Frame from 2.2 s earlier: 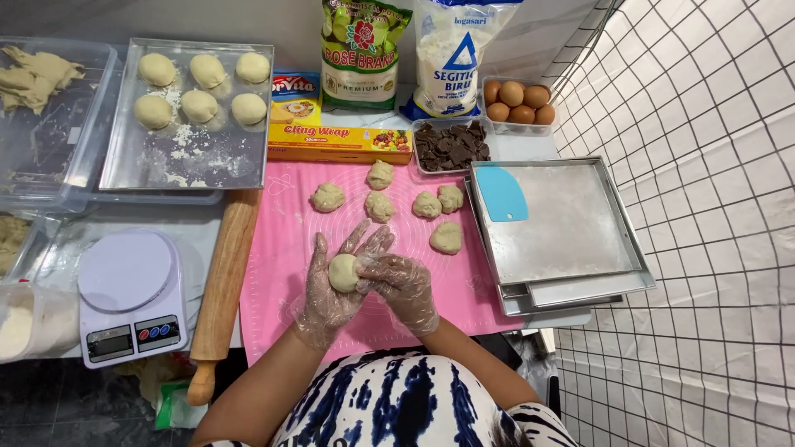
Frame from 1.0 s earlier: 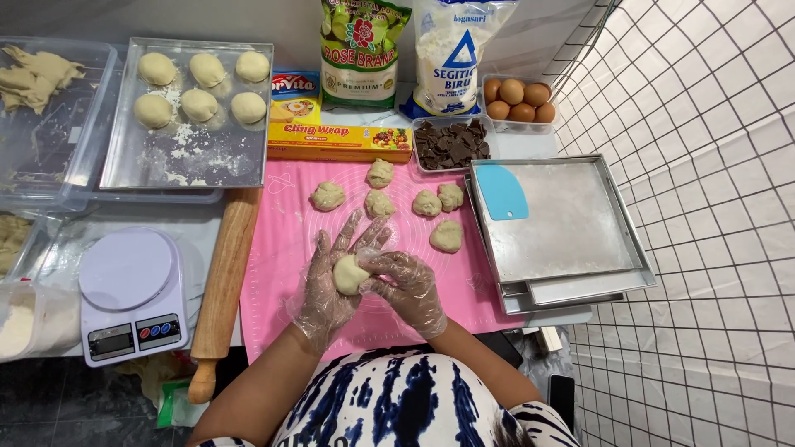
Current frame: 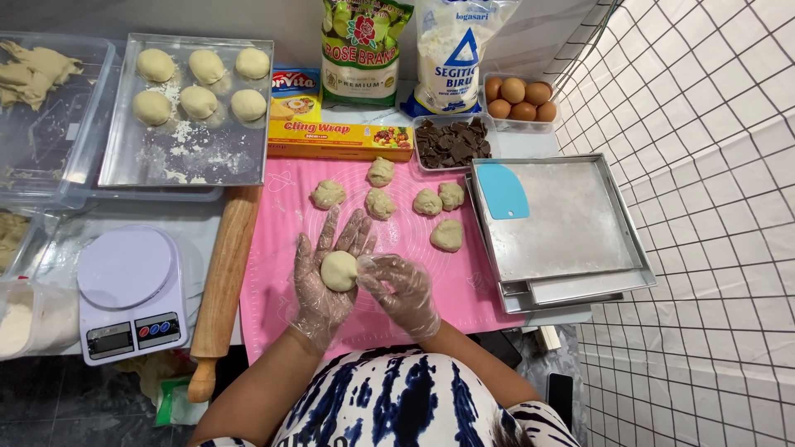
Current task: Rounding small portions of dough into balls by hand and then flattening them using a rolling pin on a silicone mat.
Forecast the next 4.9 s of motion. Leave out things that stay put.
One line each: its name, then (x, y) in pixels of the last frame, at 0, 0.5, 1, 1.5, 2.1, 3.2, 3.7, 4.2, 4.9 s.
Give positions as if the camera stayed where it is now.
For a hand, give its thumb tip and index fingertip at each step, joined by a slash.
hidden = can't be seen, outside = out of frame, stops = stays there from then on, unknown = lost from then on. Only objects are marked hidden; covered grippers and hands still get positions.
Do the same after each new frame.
smooth pale dough ball: (339, 271) (345, 273) (344, 270) (345, 270) (342, 269) (364, 286) hidden hidden hidden
left hand: (300, 229)/(338, 214) (307, 225)/(350, 219) (316, 225)/(359, 219) (304, 217)/(360, 215) (307, 227)/(341, 214) (338, 242)/(365, 234) (326, 278)/(354, 244) (322, 244)/(363, 214) (310, 242)/(350, 212)
right hand: (361, 278)/(365, 270) (354, 286)/(367, 272) (357, 277)/(364, 273) (356, 282)/(356, 276) (361, 282)/(366, 279) (363, 282)/(353, 243) (341, 303)/(328, 278) (353, 333)/(328, 276) (353, 349)/(360, 265)

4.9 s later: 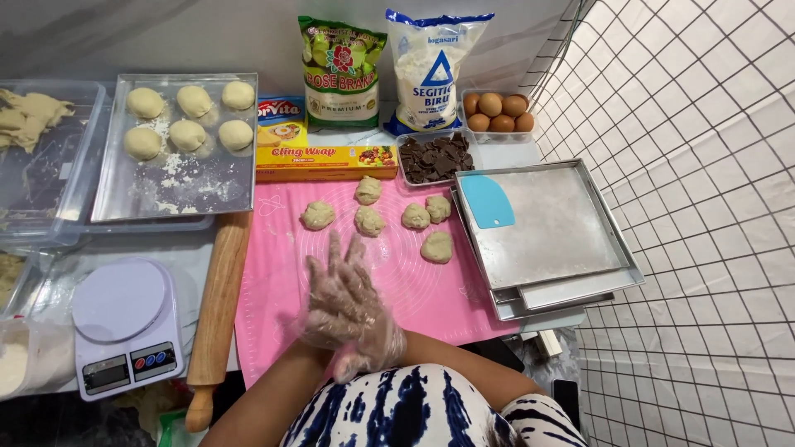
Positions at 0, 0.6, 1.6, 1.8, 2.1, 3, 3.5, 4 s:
smooth pale dough ball: hidden hidden (365, 298) (366, 293) (358, 304) (356, 286) (350, 283) (345, 280)
left hand: (295, 261)/(334, 229) (313, 255)/(353, 236) (330, 266)/(355, 252) (341, 273)/(352, 244) (333, 273)/(359, 256) (343, 260)/(354, 243) (344, 261)/(363, 243) (326, 253)/(350, 242)
right hand: (341, 363)/(343, 280) (355, 299)/(335, 241) (362, 288)/(345, 266) (380, 270)/(368, 243) (376, 273)/(356, 247) (383, 261)/(384, 220) (348, 292)/(339, 246) (399, 283)/(387, 244)

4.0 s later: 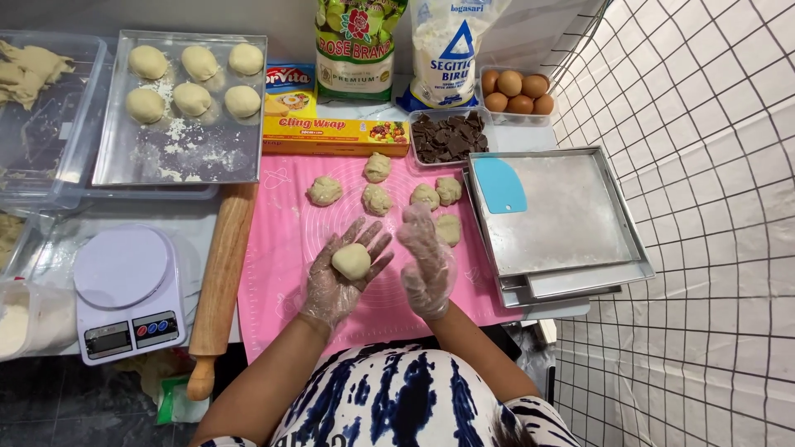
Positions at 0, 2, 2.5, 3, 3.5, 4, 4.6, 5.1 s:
smooth pale dough ball: (352, 261) (365, 276) (362, 280) (359, 281) (369, 287) (369, 293) (362, 286) (362, 290)
left hand: (333, 232)/(358, 222) (338, 240)/(374, 229) (335, 235)/(374, 230) (336, 238)/(375, 246) (349, 242)/(383, 235) (354, 239)/(379, 260) (333, 237)/(392, 240) (338, 294)/(326, 250)
right hand: (409, 268)/(398, 227) (376, 240)/(381, 234) (346, 277)/(348, 251) (344, 305)/(349, 259) (353, 317)/(356, 270) (347, 311)/(347, 271) (397, 272)/(374, 221) (364, 287)/(348, 235)

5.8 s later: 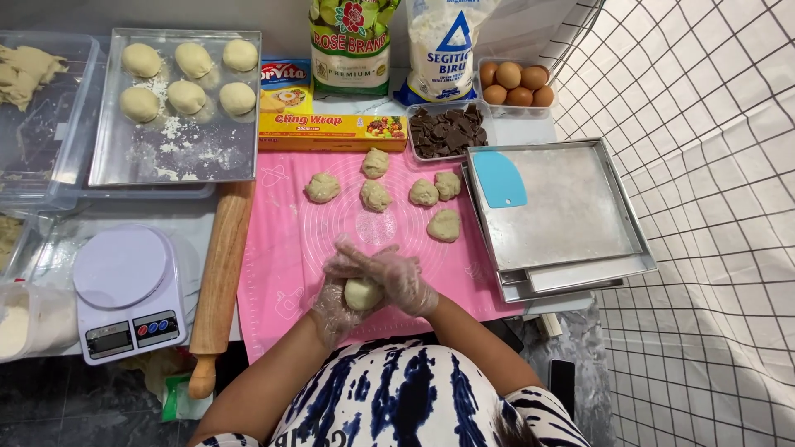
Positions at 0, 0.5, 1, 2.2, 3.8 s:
left hand: (341, 288)/(324, 270) (347, 231)/(380, 229) (335, 233)/(380, 234) (329, 238)/(378, 224) (333, 294)/(341, 262)
right hand: (415, 264)/(419, 241) (396, 243)/(349, 229) (438, 261)/(394, 206) (394, 243)/(376, 213) (371, 294)/(358, 229)

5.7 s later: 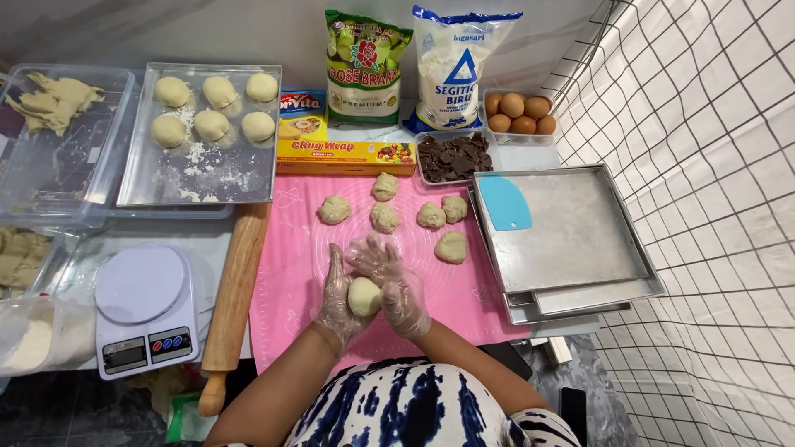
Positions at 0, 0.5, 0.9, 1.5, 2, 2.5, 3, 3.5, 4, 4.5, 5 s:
smooth pale dough ball: (364, 297) (371, 280) (387, 258) (393, 254) (375, 255) (384, 261) (387, 261) (372, 258) (365, 262) (227, 244) (148, 182)
left hand: (332, 242)/(372, 243) (310, 247)/(323, 237) (360, 263)/(364, 242) (361, 280)/(369, 253) (385, 277)/(368, 236) (359, 263)/(371, 242) (363, 265)/(374, 242) (381, 280)/(355, 235) (389, 268)/(347, 235) (262, 252)/(222, 218) (181, 191)/(139, 168)
right hand: (396, 254)/(367, 231) (409, 251)/(369, 251) (396, 256)/(394, 230) (436, 240)/(401, 226) (384, 282)/(391, 242) (391, 277)/(402, 261) (401, 262)/(403, 246) (395, 269)/(393, 246) (399, 275)/(386, 249) (403, 278)/(392, 257) (410, 270)/(391, 255)

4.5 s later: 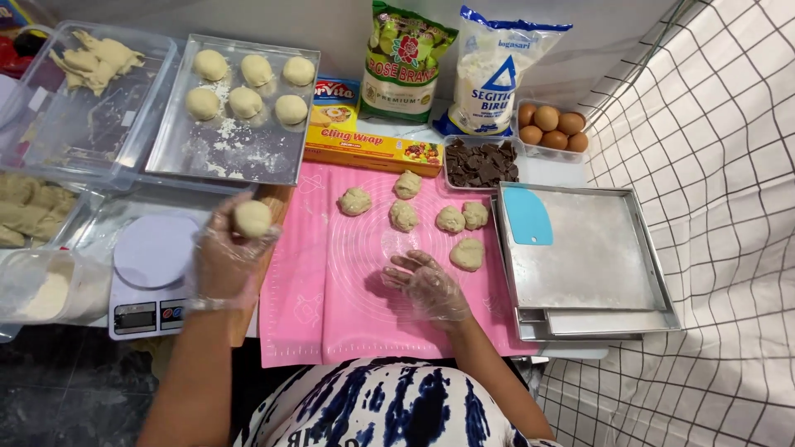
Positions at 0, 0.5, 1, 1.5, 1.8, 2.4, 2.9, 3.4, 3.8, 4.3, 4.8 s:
smooth pale dough ball: (252, 219) (181, 148) (195, 146) (187, 147) stops
left hand: (283, 231)/(249, 193) (210, 161)/(172, 134) (199, 162)/(170, 131) (201, 163)/(144, 135) (186, 158)/(160, 131) (341, 225)/(326, 202) (349, 221)/(341, 207) (352, 226)/(344, 213) (353, 222)/(345, 217) (355, 223)/(338, 194) (374, 218)/(357, 182)
right hand: (419, 275)/(409, 253) (427, 269)/(409, 251) (428, 269)/(408, 250) (428, 268)/(410, 250) (428, 267)/(412, 250) (429, 265)/(410, 246) (435, 263)/(411, 243) (467, 255)/(443, 252) (463, 256)/(447, 258) (460, 258)/(447, 263) (454, 259)/(441, 260)

